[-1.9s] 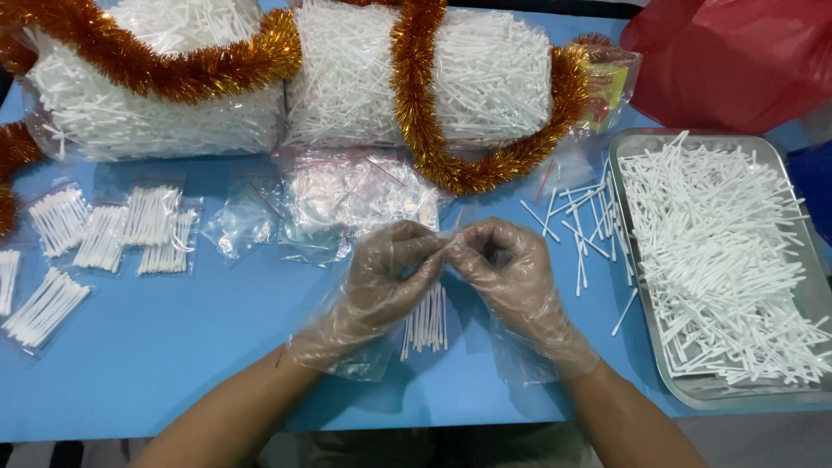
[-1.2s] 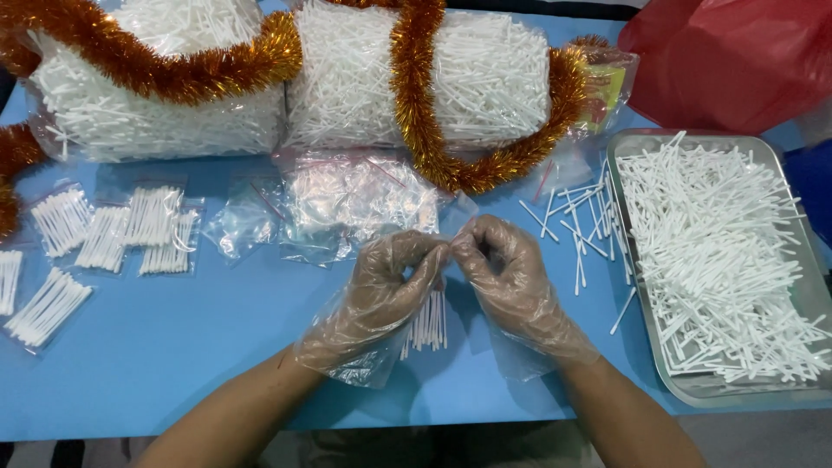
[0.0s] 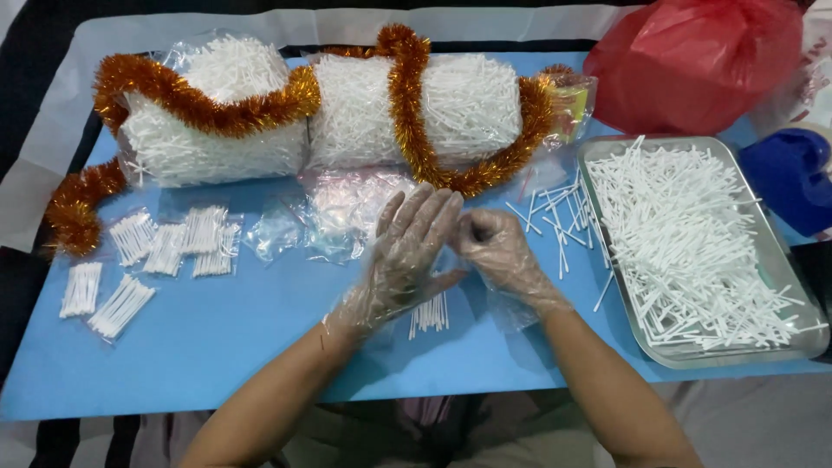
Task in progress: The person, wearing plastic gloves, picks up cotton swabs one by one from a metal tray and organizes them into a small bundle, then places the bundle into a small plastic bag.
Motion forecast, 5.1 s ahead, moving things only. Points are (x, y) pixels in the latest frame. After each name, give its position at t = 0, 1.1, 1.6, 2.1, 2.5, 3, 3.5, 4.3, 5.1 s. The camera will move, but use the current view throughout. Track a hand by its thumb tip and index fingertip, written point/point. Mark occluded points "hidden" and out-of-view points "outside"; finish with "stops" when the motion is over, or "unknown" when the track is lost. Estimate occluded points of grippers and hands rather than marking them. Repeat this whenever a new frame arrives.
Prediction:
small clear zip bag: (458, 231) (437, 239) (424, 237) (423, 235) (415, 228) (411, 230) (411, 231) (417, 236) (422, 239)
small bundle of white cotton swabs: (429, 311) (429, 311) (429, 311) (429, 311) (429, 311) (452, 296) (461, 286) (475, 254) (427, 235)
left hand: (469, 256)/(462, 203) (458, 263)/(444, 224) (439, 245)/(432, 209) (435, 256)/(434, 217) (425, 237)/(414, 208) (421, 236)/(407, 211) (421, 238)/(409, 215) (420, 244)/(417, 215) (431, 249)/(423, 216)
right hand: (452, 226)/(449, 236) (444, 235)/(446, 228) (414, 263)/(412, 246) (416, 273)/(404, 233) (443, 271)/(454, 267) (447, 301)/(456, 292) (473, 280)/(474, 293) (476, 265)/(480, 269) (442, 220)/(442, 217)

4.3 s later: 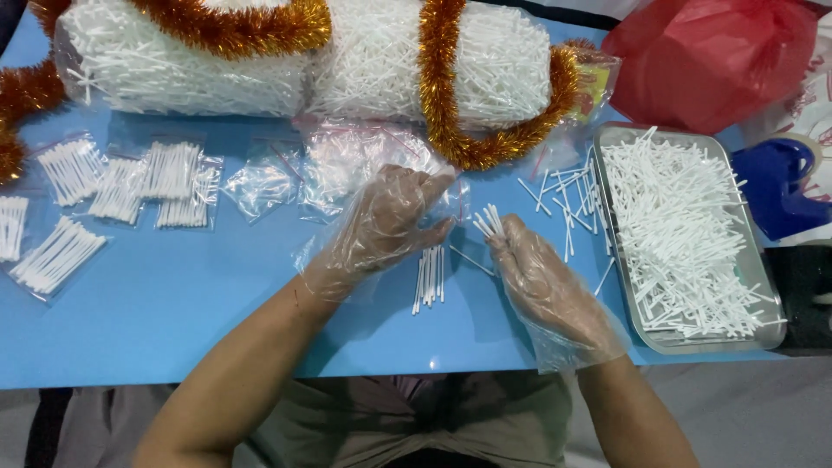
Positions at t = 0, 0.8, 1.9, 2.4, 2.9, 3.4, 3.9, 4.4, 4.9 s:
small bundle of white cotton swabs: (495, 230) (464, 204) (429, 276) (442, 263) (463, 247) (485, 219) (456, 207) (452, 204) (451, 202)
left hand: (444, 213)/(449, 180) (456, 220)/(451, 183) (452, 205)/(439, 174) (451, 209)/(434, 177) (449, 208)/(437, 170) (451, 224)/(459, 181) (458, 223)/(461, 181) (453, 220)/(446, 197) (473, 219)/(456, 197)
right hand: (497, 241)/(498, 246) (488, 190)/(481, 187) (445, 279)/(483, 263) (449, 274)/(466, 273) (466, 254)/(465, 263) (497, 224)/(495, 246) (471, 197)/(473, 197) (494, 192)/(489, 163) (458, 243)/(499, 164)

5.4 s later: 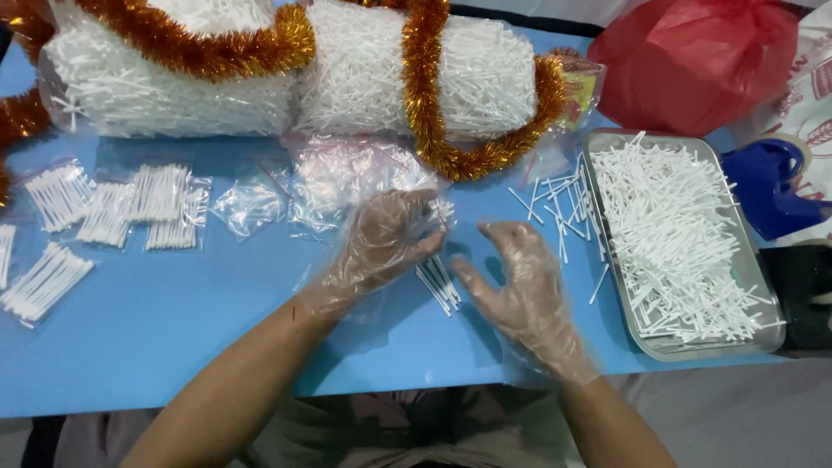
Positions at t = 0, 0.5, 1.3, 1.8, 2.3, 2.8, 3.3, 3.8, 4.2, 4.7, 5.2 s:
small clear zip bag: (432, 216) (424, 215) (440, 235) (439, 236) (435, 232) (436, 231) (434, 221) (427, 216) (425, 215) (437, 233) (430, 223)
small bundle of white cotton swabs: (435, 216) (443, 270) (481, 244) (452, 233) (440, 230) (443, 230) (436, 221) (442, 264) (477, 243) (473, 238) (433, 220)
left hand: (455, 235)/(437, 208) (441, 231)/(427, 199) (442, 248)/(448, 207) (453, 253)/(454, 207) (471, 252)/(456, 217) (455, 238)/(439, 220) (450, 230)/(438, 195) (437, 227)/(426, 193) (433, 227)/(425, 195) (441, 248)/(447, 209) (462, 239)/(447, 204)
right hand: (444, 270)/(471, 232) (456, 288)/(464, 283) (508, 252)/(517, 270) (467, 223)/(460, 220) (455, 228)/(449, 213) (479, 237)/(477, 224) (475, 244)/(479, 219) (470, 267)/(470, 279) (486, 255)/(494, 265) (501, 237)/(525, 263) (450, 210)/(451, 203)

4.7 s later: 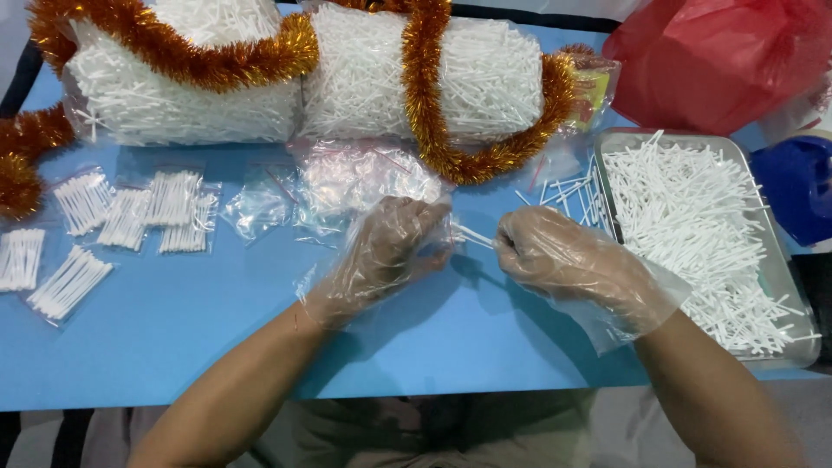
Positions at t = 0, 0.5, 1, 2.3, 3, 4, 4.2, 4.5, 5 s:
small clear zip bag: (438, 233) (428, 222) (438, 209) (435, 207) (435, 210) (455, 221) (457, 217) (450, 213) (445, 208)
small bundle of white cotton swabs: (474, 238) (432, 219) (438, 209) (435, 207) (432, 212) (455, 222) (457, 219) (450, 215) (445, 211)
left hand: (443, 248)/(448, 208) (460, 239)/(447, 203) (469, 232)/(458, 195) (453, 205)/(442, 221) (459, 217)/(448, 200) (447, 218)/(450, 213) (458, 222)/(450, 230) (454, 213)/(446, 223) (472, 204)/(454, 223)
right hand: (503, 238)/(527, 265) (448, 210)/(451, 203) (464, 201)/(461, 193) (448, 219)/(449, 214) (460, 211)/(468, 174) (467, 206)/(475, 170) (467, 202)/(480, 165) (452, 210)/(455, 213) (455, 211)/(452, 211)

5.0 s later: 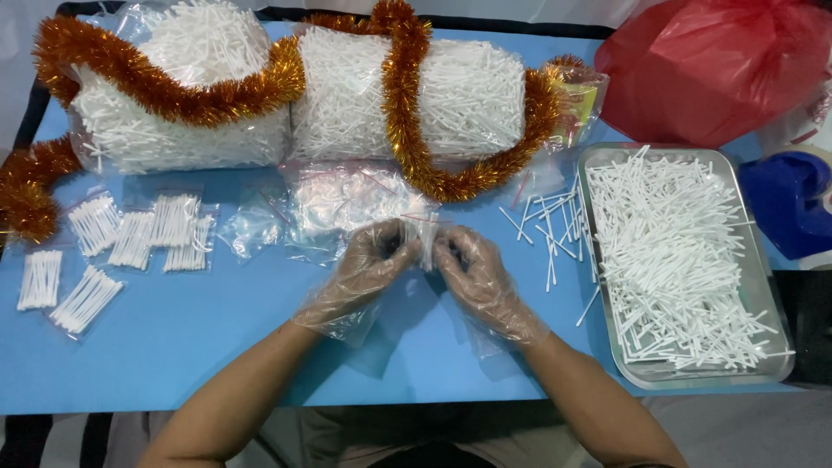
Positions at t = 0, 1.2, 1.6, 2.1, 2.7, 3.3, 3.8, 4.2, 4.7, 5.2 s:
small clear zip bag: (419, 241) (417, 239) (419, 254) (415, 255) (417, 256) (433, 252) (430, 252) (417, 240) stops
small bundle of white cotton swabs: (419, 243) (418, 242) (419, 256) (415, 258) (417, 259) (433, 254) (429, 253) (417, 242) stops
left hand: (440, 239)/(426, 256) (417, 236)/(427, 233) (414, 234)/(428, 252) (412, 234)/(423, 257) (421, 234)/(428, 256) (432, 253)/(438, 253) (443, 265)/(440, 247) (438, 250)/(435, 233) (431, 246)/(429, 230) (436, 245)/(432, 239)
right hand: (428, 242)/(427, 241) (449, 238)/(444, 202) (443, 243)/(441, 232) (432, 258)/(420, 230) (432, 259)/(429, 242) (453, 240)/(455, 235) (437, 242)/(443, 243) (413, 255)/(430, 256) (421, 246)/(422, 255) (423, 263)/(435, 261)

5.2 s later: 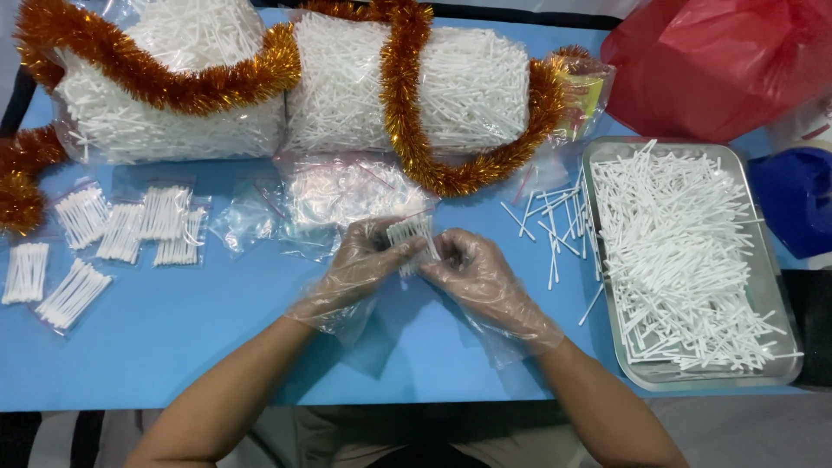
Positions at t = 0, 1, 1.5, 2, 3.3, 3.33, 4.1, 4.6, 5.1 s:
small clear zip bag: (411, 242) (405, 244) (405, 247) (408, 238) (404, 238) (405, 240) (413, 265) stops
small bundle of white cotton swabs: (411, 243) (405, 246) (405, 249) (407, 241) (404, 241) (405, 243) (413, 266) stops
left hand: (433, 245)/(429, 238) (434, 240)/(424, 245) (436, 251)/(426, 250) (433, 246)/(427, 243) (440, 247)/(436, 239) (440, 249)/(435, 242) (447, 278)/(444, 271) (444, 278)/(441, 273) (441, 273)/(436, 267)
right hand: (419, 263)/(432, 261) (427, 262)/(429, 256) (428, 267)/(432, 264) (426, 253)/(432, 272) (425, 258)/(438, 251) (430, 253)/(444, 240) (434, 259)/(440, 235) (431, 271)/(428, 237) (441, 266)/(440, 237)

